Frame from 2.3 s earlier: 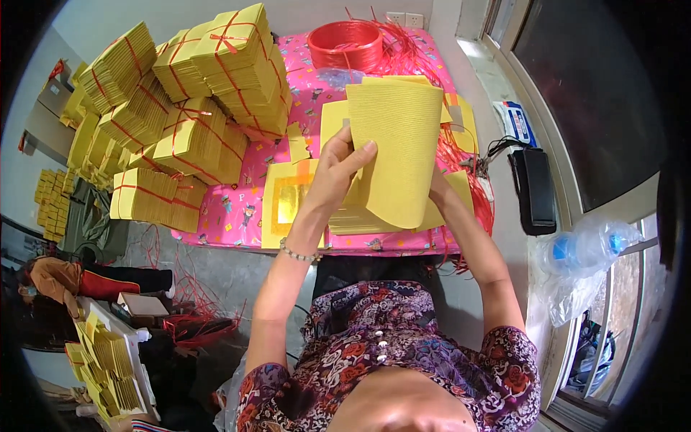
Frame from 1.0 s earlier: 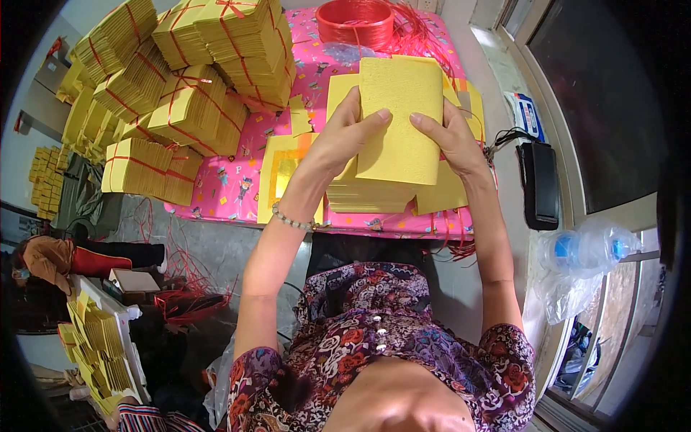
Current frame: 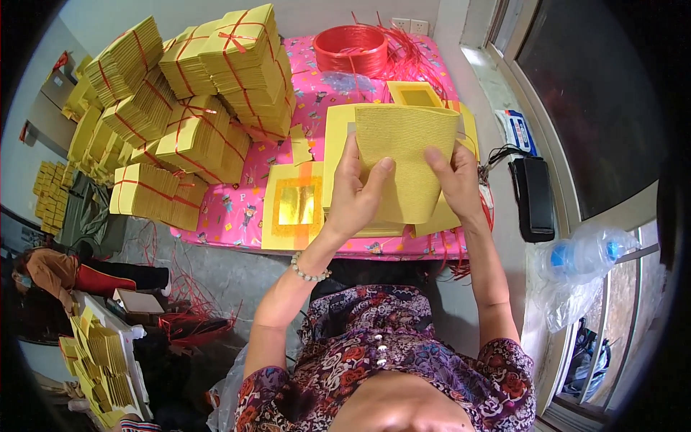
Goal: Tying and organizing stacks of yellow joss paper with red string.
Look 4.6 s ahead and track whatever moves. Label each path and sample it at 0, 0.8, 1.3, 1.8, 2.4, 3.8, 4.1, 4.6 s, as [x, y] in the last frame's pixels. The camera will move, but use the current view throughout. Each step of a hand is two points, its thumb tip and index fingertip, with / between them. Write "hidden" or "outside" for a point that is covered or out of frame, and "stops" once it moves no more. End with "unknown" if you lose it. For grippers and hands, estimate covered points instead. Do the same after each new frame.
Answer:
folded batch of yellow joss paper: [405, 160] [410, 165] [431, 168] [453, 181] [472, 209] [440, 204] stops
left hand: [391, 159]/[382, 126] [395, 148]/[393, 127] [420, 151]/[418, 132] [442, 167]/[439, 144] [462, 193]/[463, 164] [432, 264]/[437, 232] stops
right hand: [425, 151]/[417, 134] [430, 145]/[422, 152] [449, 181]/[440, 191] [458, 216]/[450, 211] [485, 208]/[485, 198] [454, 211]/[465, 210] [461, 213]/[473, 208] [453, 217]/[459, 196]

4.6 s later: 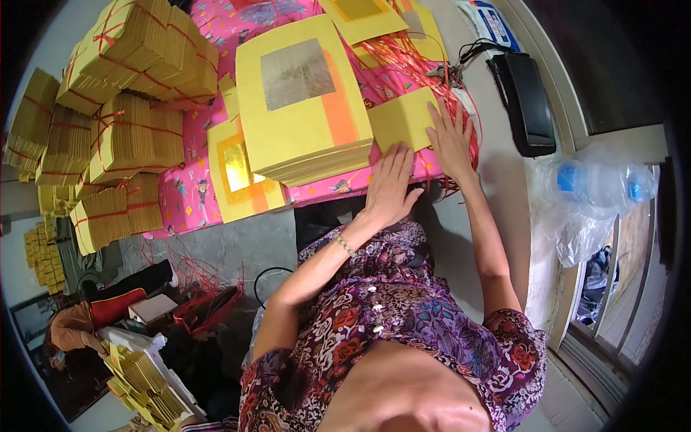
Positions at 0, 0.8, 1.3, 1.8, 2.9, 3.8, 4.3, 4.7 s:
folded batch of yellow joss paper: [405, 121] [391, 164] stops
folded batch of yellow joss paper: [300, 93] [300, 93] [300, 93] [298, 85] [272, 52] [300, 73] [313, 71] [315, 73]
left hand: [419, 188]/[410, 149] [329, 152]/[321, 122] [327, 144]/[320, 127] [325, 141]/[322, 128] [256, 106]/[258, 84] [276, 74]/[252, 44] [290, 52]/[290, 39] [298, 53]/[299, 45]
right hand: [429, 130]/[432, 105] [373, 138]/[364, 111] [373, 130]/[367, 118] [372, 125]/[367, 115] [339, 79]/[345, 11] [313, 96]/[313, 33] [322, 61]/[320, 36] [325, 62]/[319, 42]

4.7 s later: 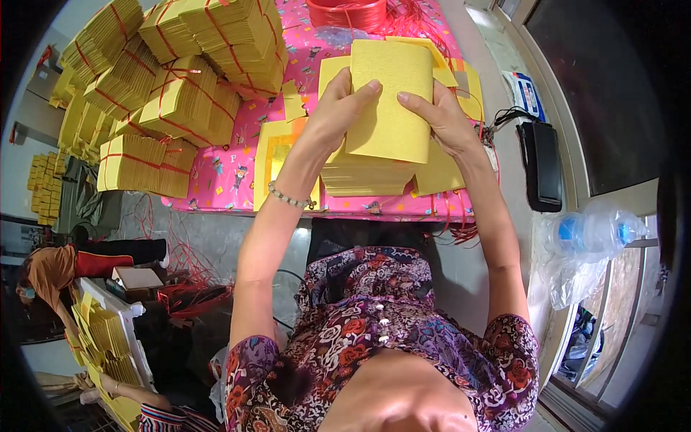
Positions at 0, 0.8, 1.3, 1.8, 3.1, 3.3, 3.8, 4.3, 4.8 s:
folded batch of yellow joss paper: [390, 100] [412, 110] [423, 144] [435, 142] [466, 168] [464, 171] [447, 160] stops
left hand: [381, 81]/[379, 75] [389, 108]/[384, 79] [403, 133]/[401, 103] [419, 122]/[419, 96] [456, 147]/[454, 129] [461, 149]/[459, 131] [441, 224]/[455, 217] [426, 219]/[440, 191] [426, 221]/[436, 189]
right hand: [400, 95]/[396, 78] [433, 102]/[425, 87] [464, 103]/[456, 103] [460, 138]/[448, 133] [492, 164]/[483, 158] [493, 166]/[490, 155] [474, 171]/[477, 167] [464, 172]/[470, 170] [466, 174]/[476, 163]

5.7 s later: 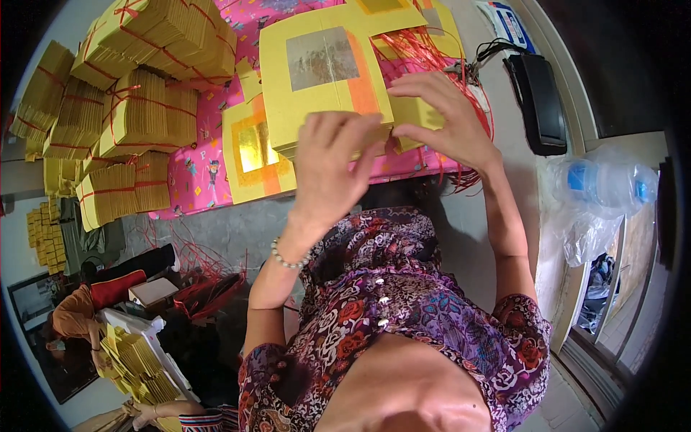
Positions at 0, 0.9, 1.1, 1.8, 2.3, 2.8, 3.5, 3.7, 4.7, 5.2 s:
folded batch of yellow joss paper: [324, 73] [324, 73] [324, 73] [324, 73] [324, 73] [324, 73] [319, 66] [318, 66] [333, 40] [321, 44]
left hand: [372, 145]/[374, 116] [344, 130]/[341, 113] [343, 129]/[341, 114] [345, 125]/[342, 114] [347, 131]/[342, 114] [346, 127]/[342, 112] [346, 123]/[338, 109] [348, 126]/[339, 103] [302, 77]/[282, 45] [326, 92]/[258, 36]
right hand: [402, 121]/[399, 89] [393, 118]/[390, 104] [392, 116]/[389, 104] [392, 117]/[393, 100] [391, 120]/[394, 100] [394, 117]/[391, 97] [383, 112]/[377, 93] [381, 107]/[375, 93] [344, 87]/[343, 15] [337, 111]/[337, 26]

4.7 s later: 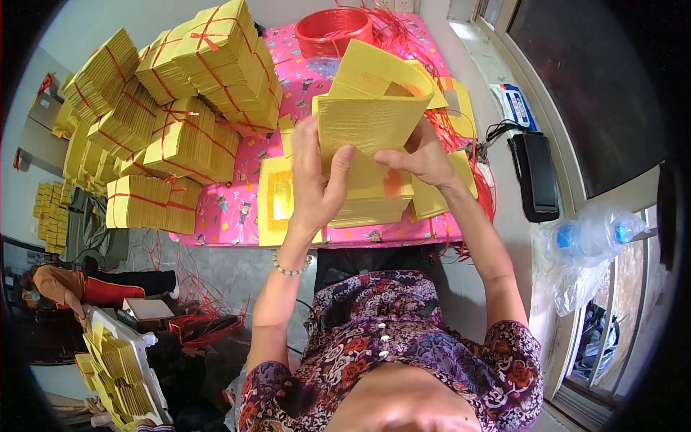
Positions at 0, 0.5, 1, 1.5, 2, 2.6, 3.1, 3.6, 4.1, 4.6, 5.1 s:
folded batch of yellow joss paper: [374, 121] [364, 123] [378, 135] [386, 134] [393, 143] [418, 153] [446, 181] [454, 210] [452, 222] [454, 215] [446, 241]
left hand: [347, 148]/[335, 118] [363, 162]/[316, 105] [372, 132]/[353, 101] [364, 118]/[368, 103] [385, 143]/[376, 114] [412, 141]/[407, 118] [434, 164]/[428, 144] [442, 193]/[439, 169] [438, 211]/[437, 196] [437, 209]/[434, 194] [432, 233]/[428, 214]
right hand: [378, 160]/[381, 99] [369, 178]/[376, 108] [386, 149]/[385, 113] [395, 132]/[392, 112] [401, 150]/[406, 114] [436, 135]/[426, 130] [473, 143]/[461, 138] [466, 200]/[456, 198] [458, 236]/[451, 234] [453, 255]/[447, 250] [462, 239]/[460, 225]

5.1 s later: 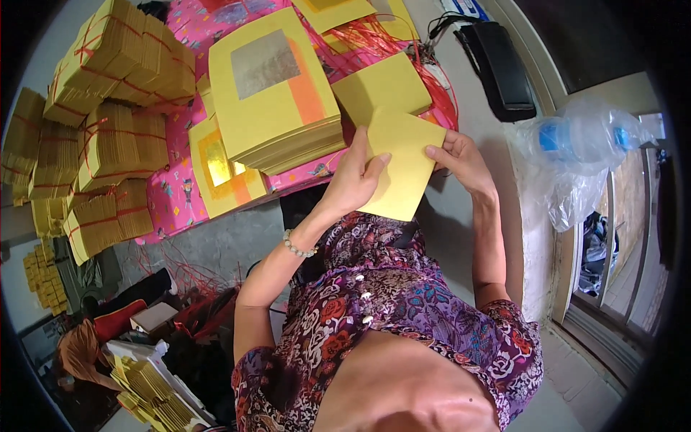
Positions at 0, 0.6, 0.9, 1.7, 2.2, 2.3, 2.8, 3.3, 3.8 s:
folded batch of yellow joss paper: [399, 163] [397, 95] [379, 93] [375, 95] [362, 91] [351, 98] stops
left hand: [386, 154]/[377, 133] [404, 189]/[401, 143] [398, 191]/[400, 154] [379, 169]/[379, 132] [387, 162]/[379, 126] [389, 163]/[382, 126] [296, 136]/[289, 118] [292, 131]/[291, 121] [293, 131]/[290, 121]
right hand: [426, 155]/[421, 139] [439, 101]/[440, 94] [413, 93]/[417, 88] [412, 98]/[423, 84] [408, 81]/[409, 66] [396, 76]/[396, 60] [343, 118]/[336, 95] [337, 106]/[336, 100] unknown

